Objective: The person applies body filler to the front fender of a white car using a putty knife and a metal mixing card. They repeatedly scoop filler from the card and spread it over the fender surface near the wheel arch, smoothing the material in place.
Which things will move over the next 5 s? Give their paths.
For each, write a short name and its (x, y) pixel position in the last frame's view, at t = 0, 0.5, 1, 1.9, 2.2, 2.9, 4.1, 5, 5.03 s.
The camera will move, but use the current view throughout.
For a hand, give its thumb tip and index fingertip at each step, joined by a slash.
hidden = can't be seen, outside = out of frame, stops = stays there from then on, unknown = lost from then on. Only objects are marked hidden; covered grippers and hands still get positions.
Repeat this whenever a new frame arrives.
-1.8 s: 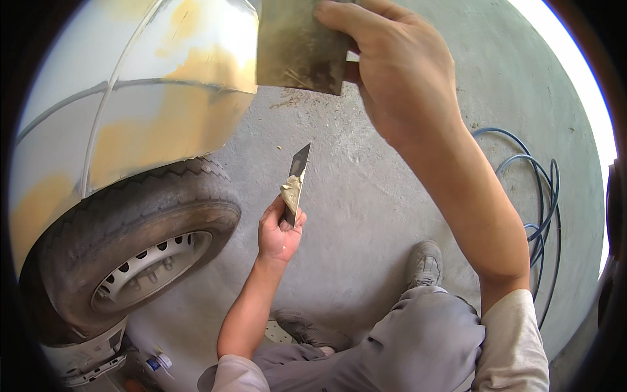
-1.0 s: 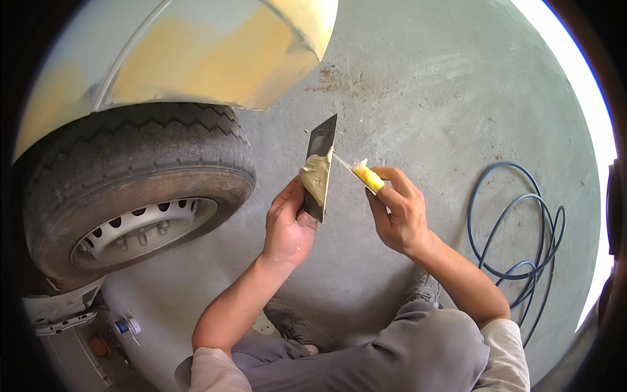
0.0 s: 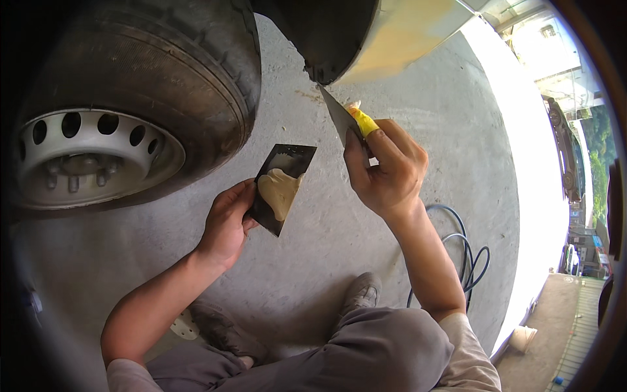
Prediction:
metal mixing card with filler: (281, 188) (346, 180) (374, 163) (492, 194) (560, 190) (557, 202) (78, 103) (78, 81) (76, 84)
flat metal putty spreader: (344, 122) (412, 185) (399, 218) (509, 209) (509, 258) hidden hidden hidden hidden
left hand: (252, 187)/(272, 183) (322, 174)/(328, 173) (363, 159)/(360, 165) (473, 178)/(473, 179) (548, 143)/(534, 147) (528, 94)/(492, 155) unknown
right hand: (355, 140)/(358, 137) (420, 186)/(417, 178) (411, 209)/(407, 197) (514, 201)/(512, 185) (530, 253)/(523, 217) unknown

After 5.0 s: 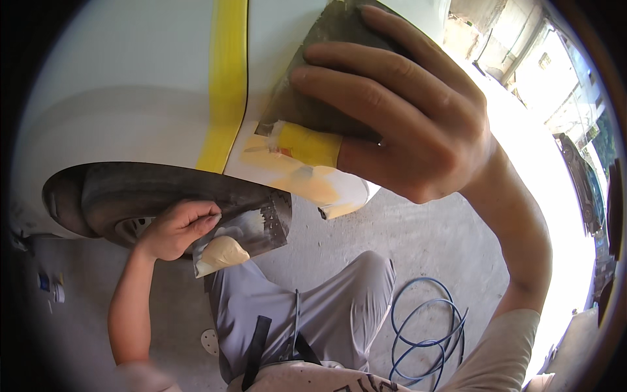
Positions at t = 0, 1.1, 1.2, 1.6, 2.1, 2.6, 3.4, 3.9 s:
metal mixing card with filler: (239, 238) (240, 237) (241, 238) (238, 240) (236, 239) (241, 238) (234, 240) (300, 284)
flat metal putty spreader: (331, 78) (319, 78) (316, 79) (376, 120) (402, 153) (321, 75) (386, 151) (344, 284)
left hand: (217, 220)/(212, 229) (219, 221)/(216, 228) (219, 222)/(216, 229) (213, 224)/(209, 231) (213, 220)/(208, 230) (220, 222)/(216, 229) (209, 223)/(205, 232) (275, 279)/(296, 267)
right hand: (339, 128)/(315, 125) (327, 135)/(302, 129) (328, 136)/(304, 130) (360, 164)/(350, 155) (381, 198)/(381, 191) (323, 134)/(301, 126) (367, 188)/(365, 180) (342, 316)/(336, 300)

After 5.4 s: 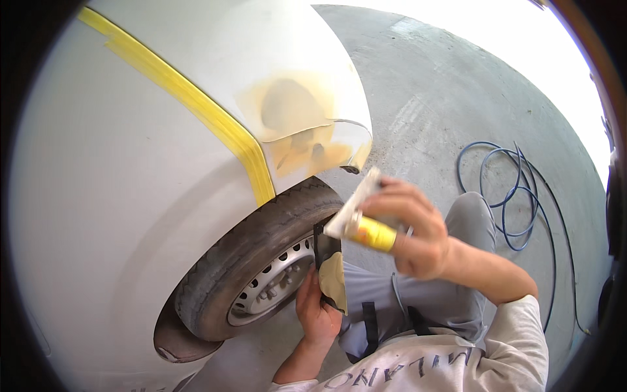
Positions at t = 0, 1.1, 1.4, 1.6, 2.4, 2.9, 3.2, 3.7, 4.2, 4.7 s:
metal mixing card with filler: (330, 268) (283, 304) (279, 307) (281, 306) (291, 304) (293, 288) (292, 294) (286, 309) (295, 303) (344, 256)
flat metal putty spreader: (361, 208) (343, 140) (335, 141) (326, 145) (325, 189) (370, 231) (349, 143) (300, 162) (312, 184) (394, 257)
left hand: (310, 278)/(320, 258) (265, 321)/(265, 303) (265, 327)/(262, 309) (264, 326)/(266, 305) (278, 319)/(288, 296) (285, 306)/(295, 288) (280, 311)/(286, 289) (272, 322)/(276, 297) (278, 318)/(284, 297) (310, 264)/(322, 246)
right hand: (378, 240)/(351, 227) (335, 153)/(343, 133) (323, 155)/(335, 136) (313, 164)/(328, 140) (320, 225)/(323, 187) (365, 254)/(355, 231) (339, 154)/(348, 133) (280, 186)/(298, 150) (310, 205)/(308, 174) (410, 275)/(390, 266)

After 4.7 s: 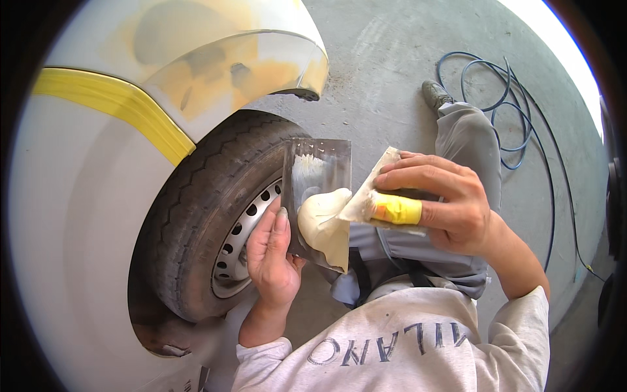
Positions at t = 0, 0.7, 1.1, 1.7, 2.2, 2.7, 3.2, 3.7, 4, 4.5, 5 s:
metal mixing card with filler: (318, 201) (324, 194) (312, 191) (203, 260) (199, 274) (193, 275) (194, 276) (195, 273) (198, 276) stops
flat metal putty spreader: (384, 194) (370, 209) (367, 202) (240, 97) (237, 90) (255, 81) (231, 84) (241, 82) (221, 76) (253, 118) (236, 101)
left hand: (278, 221)/(288, 193) (288, 208)/(298, 184) (284, 209)/(295, 180) (189, 280)/(181, 267) (184, 293)/(171, 277) (182, 295)/(168, 275) (184, 296)/(167, 277) (184, 295)/(168, 276) (182, 296)/(181, 283) (182, 295)/(168, 277) (183, 297)/(168, 278)
right hand: (410, 215)/(382, 208) (393, 240)/(368, 231) (392, 242)/(372, 233) (246, 139)/(225, 123) (247, 143)/(224, 119) (264, 120)/(241, 97) (244, 141)/(224, 116) (249, 139)/(226, 109) (230, 143)/(211, 105) (256, 165)/(238, 146) (237, 152)/(216, 125)

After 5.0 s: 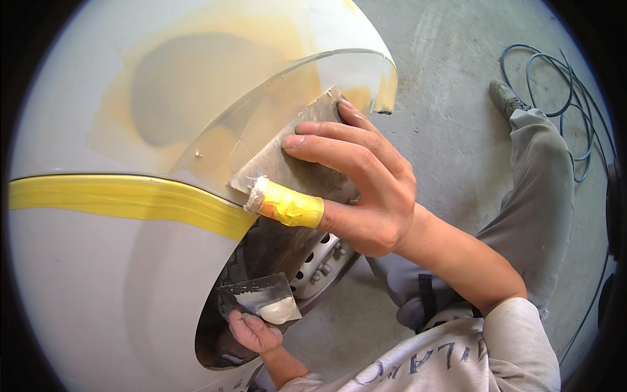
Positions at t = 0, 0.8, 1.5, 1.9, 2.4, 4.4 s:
metal mixing card with filler: (264, 301) (264, 303) (264, 302) (261, 299) (363, 237) (342, 285)
flat metal putty spreader: (299, 157) (303, 160) (270, 128) (310, 164) (393, 281) (288, 133)
left hand: (251, 318)/(237, 299) (248, 319)/(249, 304) (253, 320)/(241, 300) (249, 321)/(232, 301) (346, 280)/(359, 255) (332, 302)/(343, 273)
right hand: (307, 215)/(280, 190) (312, 222)/(286, 200) (294, 198)/(254, 168) (323, 219)/(292, 202) (408, 318)/(382, 314) (348, 196)/(293, 177)

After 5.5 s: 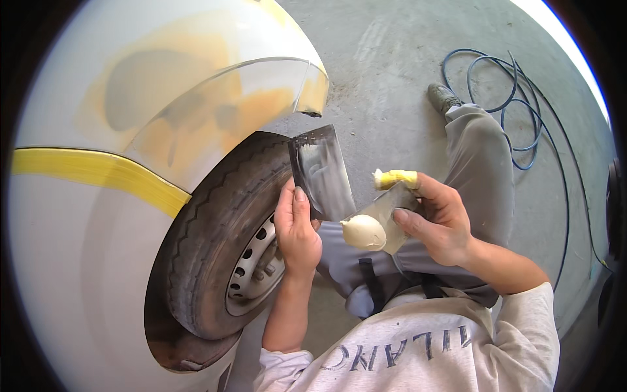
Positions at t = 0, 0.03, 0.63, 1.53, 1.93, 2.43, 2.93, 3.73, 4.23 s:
metal mixing card with filler: (322, 174) (325, 180) (333, 225) (311, 208) (227, 286) (232, 317) (225, 334) stops
flat metal putty spreader: (385, 219) (385, 216) (397, 199) (393, 247) (374, 140) (284, 126) (283, 140) (280, 131) (280, 152)
left hand: (304, 191)/(318, 177) (307, 193)/(319, 178) (300, 246)/(308, 218) (282, 223)/(288, 199) (201, 286)/(210, 268) (204, 303)/(216, 305) (195, 315)/(207, 324) stops
right hand: (392, 223)/(379, 203) (401, 220)/(389, 202) (414, 219)/(395, 201) (421, 241)/(392, 246) (377, 150)/(370, 127) (294, 160)/(286, 127) (286, 174)/(280, 136) (280, 167)/(275, 129) (275, 187)/(271, 147)

